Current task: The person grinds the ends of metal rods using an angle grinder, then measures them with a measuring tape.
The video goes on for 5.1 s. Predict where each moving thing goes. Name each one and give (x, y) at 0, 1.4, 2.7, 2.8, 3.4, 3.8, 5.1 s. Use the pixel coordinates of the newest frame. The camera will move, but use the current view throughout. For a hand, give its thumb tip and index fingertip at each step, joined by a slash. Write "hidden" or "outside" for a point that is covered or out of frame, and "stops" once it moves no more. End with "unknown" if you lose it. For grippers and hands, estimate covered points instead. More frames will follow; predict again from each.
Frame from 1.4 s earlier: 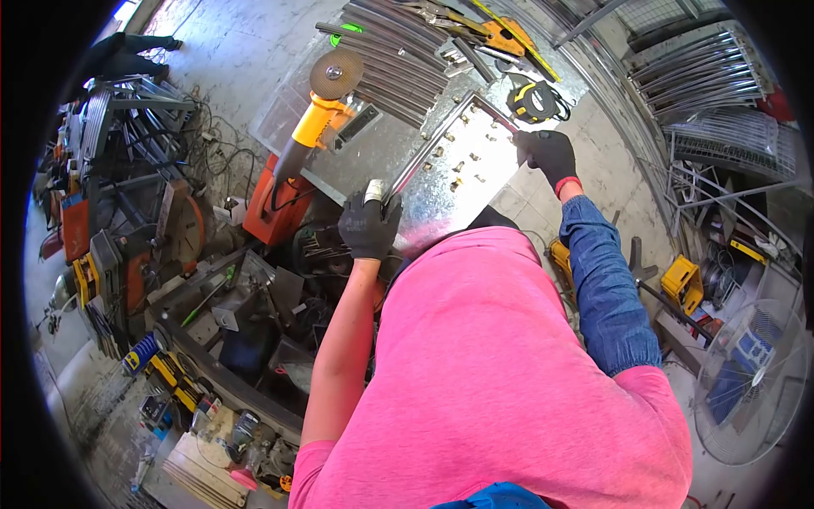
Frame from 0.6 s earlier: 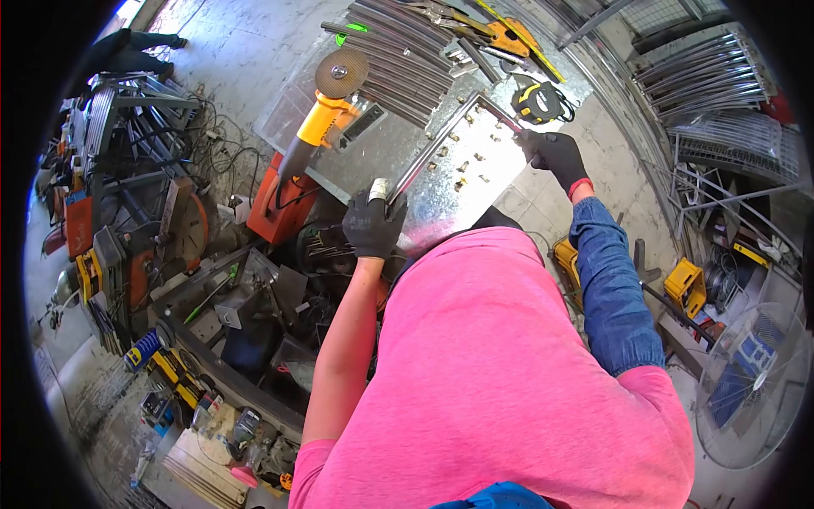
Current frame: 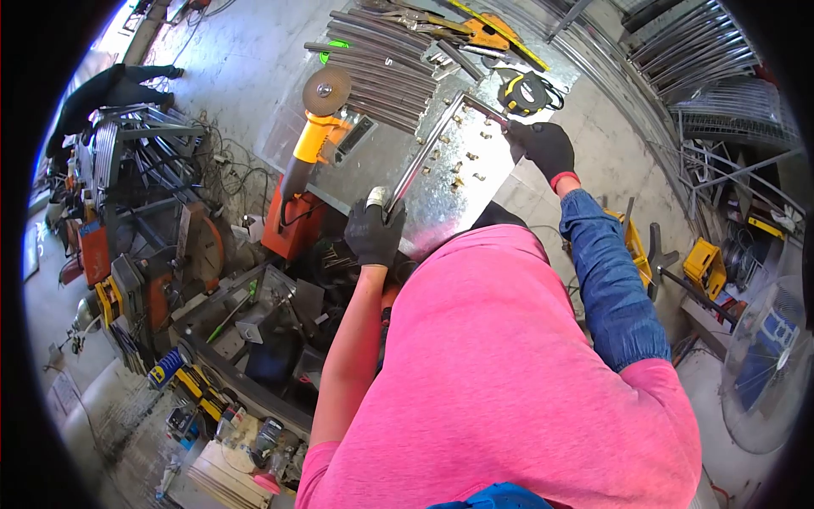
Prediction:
long steel tube: (425, 150) (452, 105) (454, 101) (454, 102) (455, 100) (459, 93) (454, 104)
left hand: (399, 205)/(381, 191) (451, 130)/(456, 105) (455, 134)/(456, 106) (453, 134)/(455, 106) (454, 132)/(456, 105) (463, 116)/(453, 113) (443, 123)/(436, 126)
right hand: (509, 124)/(522, 148) (511, 126)/(514, 128) (510, 131)/(514, 133) (511, 133)/(516, 134) (511, 129)/(514, 132) (509, 126)/(512, 138) (509, 125)/(512, 138)

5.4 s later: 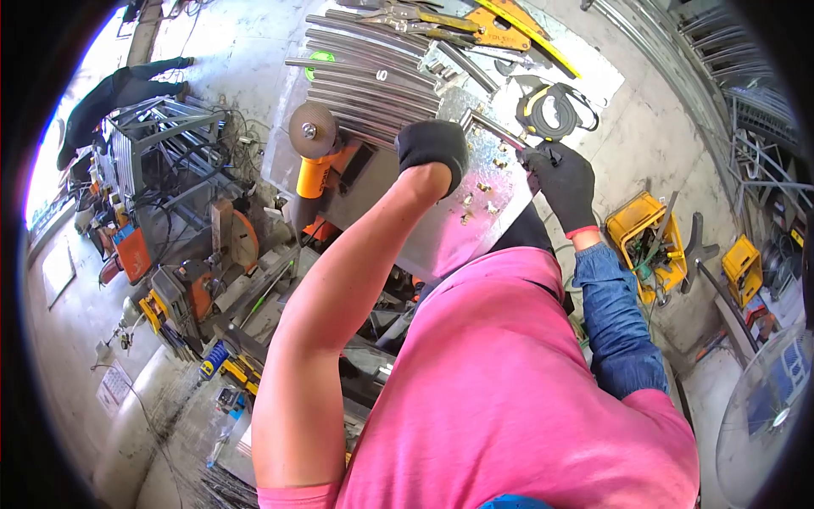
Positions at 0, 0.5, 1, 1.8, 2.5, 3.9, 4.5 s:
long steel tube: (464, 122) (464, 126) (460, 118) (452, 100) (457, 91) (418, 201) (419, 202)
left hand: (447, 149)/(445, 152) (450, 151)/(443, 153) (450, 151)/(449, 153) (451, 157)/(449, 159) (450, 158)/(447, 160) (412, 233)/(388, 216) (413, 233)/(390, 215)
right hand: (530, 152)/(533, 161) (530, 150)/(529, 165) (534, 153)/(530, 161) (545, 165)/(541, 170) (539, 162)/(537, 166) (577, 319)/(584, 317) (518, 207)/(534, 182)

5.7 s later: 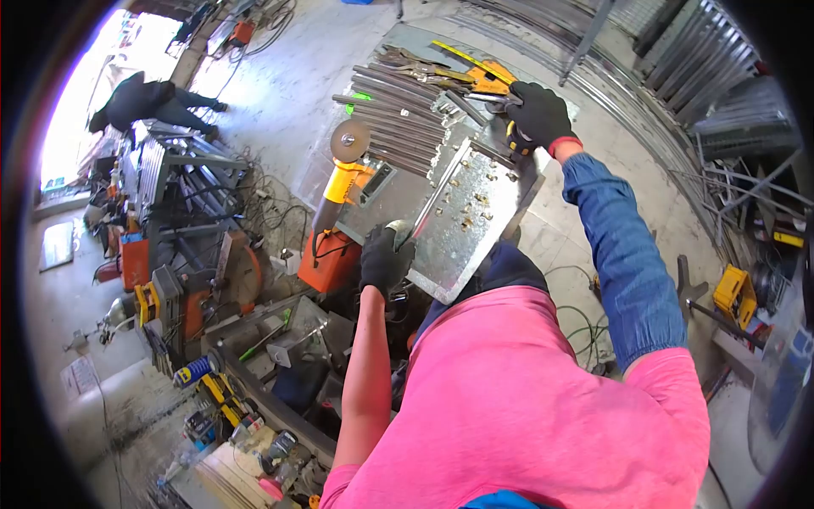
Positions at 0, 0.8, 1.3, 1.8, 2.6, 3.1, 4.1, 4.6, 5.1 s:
short steel tube: (493, 155) (493, 155) (493, 155) (493, 155) (495, 156) (495, 155) (503, 160) (510, 164) (510, 165)
red and white marker pen: hidden (428, 213) (375, 152) (458, 152) (412, 179) (411, 184) (468, 143) (487, 155) (490, 157)
left hand: (412, 243)/(402, 227) (424, 220)/(429, 212) (406, 173)/(417, 170) (472, 158)/(477, 152) (422, 175)/(429, 168) (419, 182)/(427, 174) (480, 147)/(484, 148) (503, 165)/(496, 165) (504, 166)/(497, 164)
right hand: (508, 104)/(514, 86) (452, 231)/(442, 219) (499, 253)/(496, 262) (540, 182)/(535, 193) (525, 168)/(524, 181) (519, 167)/(525, 183) stops

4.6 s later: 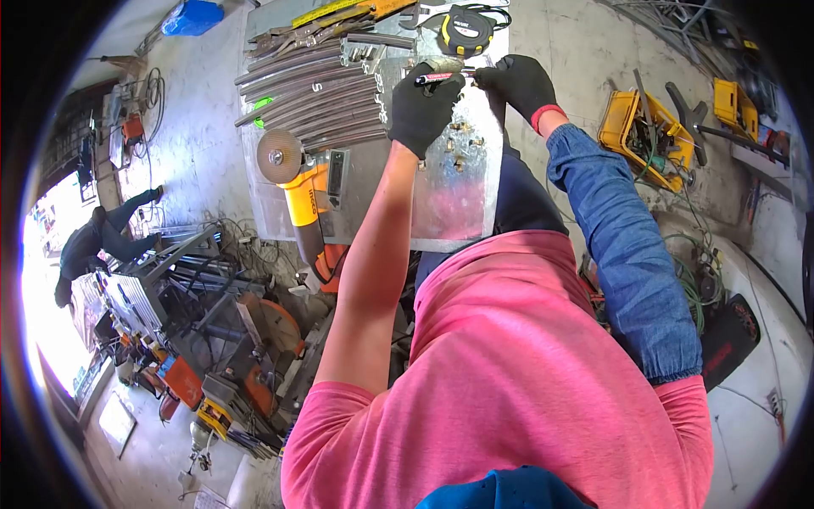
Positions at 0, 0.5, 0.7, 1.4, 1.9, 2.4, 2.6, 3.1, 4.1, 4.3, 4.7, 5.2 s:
short steel tube: (467, 73) (467, 73) (467, 73) (468, 72) (468, 72) (467, 72) (467, 72) (458, 72) (435, 76) (435, 76) (436, 76) (426, 74)
red and white marker pen: (438, 78) (441, 78) (441, 79) (442, 79) (440, 79) (441, 78) (440, 79) (413, 73) (361, 201) stops
left hand: (463, 79)/(454, 82) (464, 79)/(454, 81) (464, 80)/(456, 79) (465, 79)/(456, 79) (464, 80)/(457, 76) (464, 80)/(457, 75) (463, 79)/(456, 75) (432, 70)/(437, 68) (354, 200)/(368, 183) (355, 197)/(370, 180) (356, 196)/(372, 181) (357, 201)/(373, 186)
right hand: (475, 76)/(497, 87) (475, 72)/(497, 87) (476, 73)/(497, 86) (477, 73)/(497, 86) (476, 74)/(497, 86) (477, 75)/(497, 85) (477, 73)/(496, 87) (478, 73)/(498, 85) (455, 166)/(449, 140) (484, 96)/(489, 74) (458, 85)/(469, 63) (461, 70)/(465, 49)

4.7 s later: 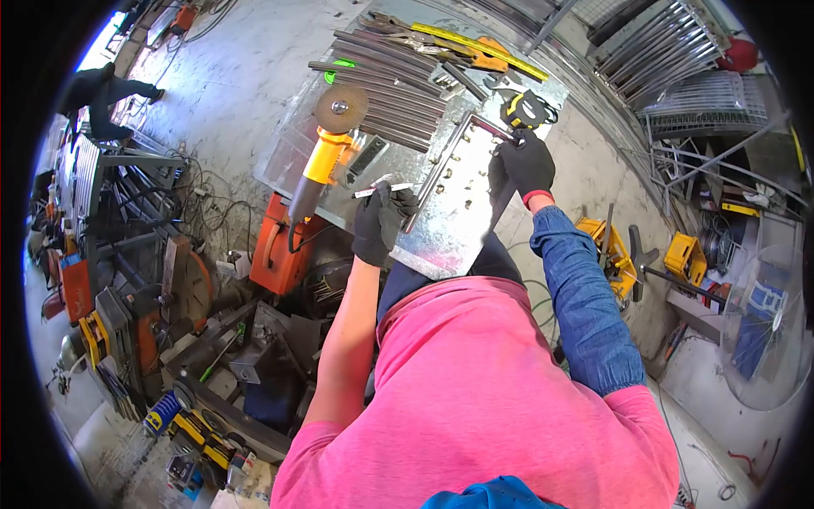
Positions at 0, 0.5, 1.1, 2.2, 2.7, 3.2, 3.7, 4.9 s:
short steel tube: (493, 130) (493, 123) (468, 171) (428, 237) (474, 219) (473, 234) (472, 240) (436, 210)
red and white marker pen: (382, 190) (379, 191) (391, 188) (378, 234) (427, 186) (428, 202) (428, 204) (375, 192)
yellow and black tape measure: (524, 111) (524, 111) (524, 111) (568, 101) (495, 194) (491, 206) (493, 208) (527, 206)
left hand: (377, 184)/(396, 180) (378, 187)/(395, 184) (398, 176)/(411, 172) (381, 219)/(378, 204) (447, 187)/(433, 165) (454, 202)/(437, 173) (453, 209)/(435, 176) (409, 188)/(378, 156)
right hand: (501, 145)/(515, 135) (514, 135)/(524, 123) (498, 182)/(495, 163) (594, 99)/(549, 81) (523, 210)/(468, 131) (507, 229)/(466, 141) (513, 236)/(466, 132) (505, 217)/(495, 205)

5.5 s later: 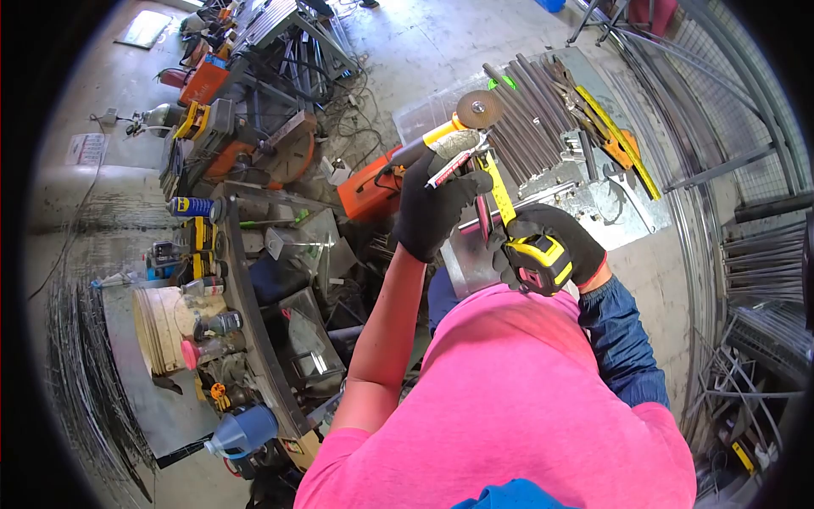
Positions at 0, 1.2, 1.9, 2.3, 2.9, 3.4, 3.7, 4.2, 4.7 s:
short steel tube: (482, 211) (495, 209) (484, 202) (490, 211) (492, 212) (501, 217) stops
red and white marker pen: (452, 167) (457, 170) (440, 175) (432, 196) (443, 199) (449, 198) (436, 192) (496, 224) (488, 227)
yellow and black tape measure: (539, 261) (541, 265) (547, 254) (563, 242) (575, 243) (580, 247) stops
left hand: (482, 183)/(476, 143) (485, 175)/(478, 157) (468, 180)/(468, 162) (450, 187)/(444, 168) (460, 208)/(450, 176) (467, 210)/(460, 179) (451, 200)/(439, 172) (506, 237)/(508, 224) (500, 232)/(500, 219)
right hand: (518, 256)/(507, 235) (519, 229)/(511, 232) (522, 224)/(503, 205) (527, 220)/(519, 219) (534, 218)/(509, 210) (541, 224)/(516, 212) (544, 230)/(520, 224) (543, 235)/(523, 233) (542, 230)/(531, 235)

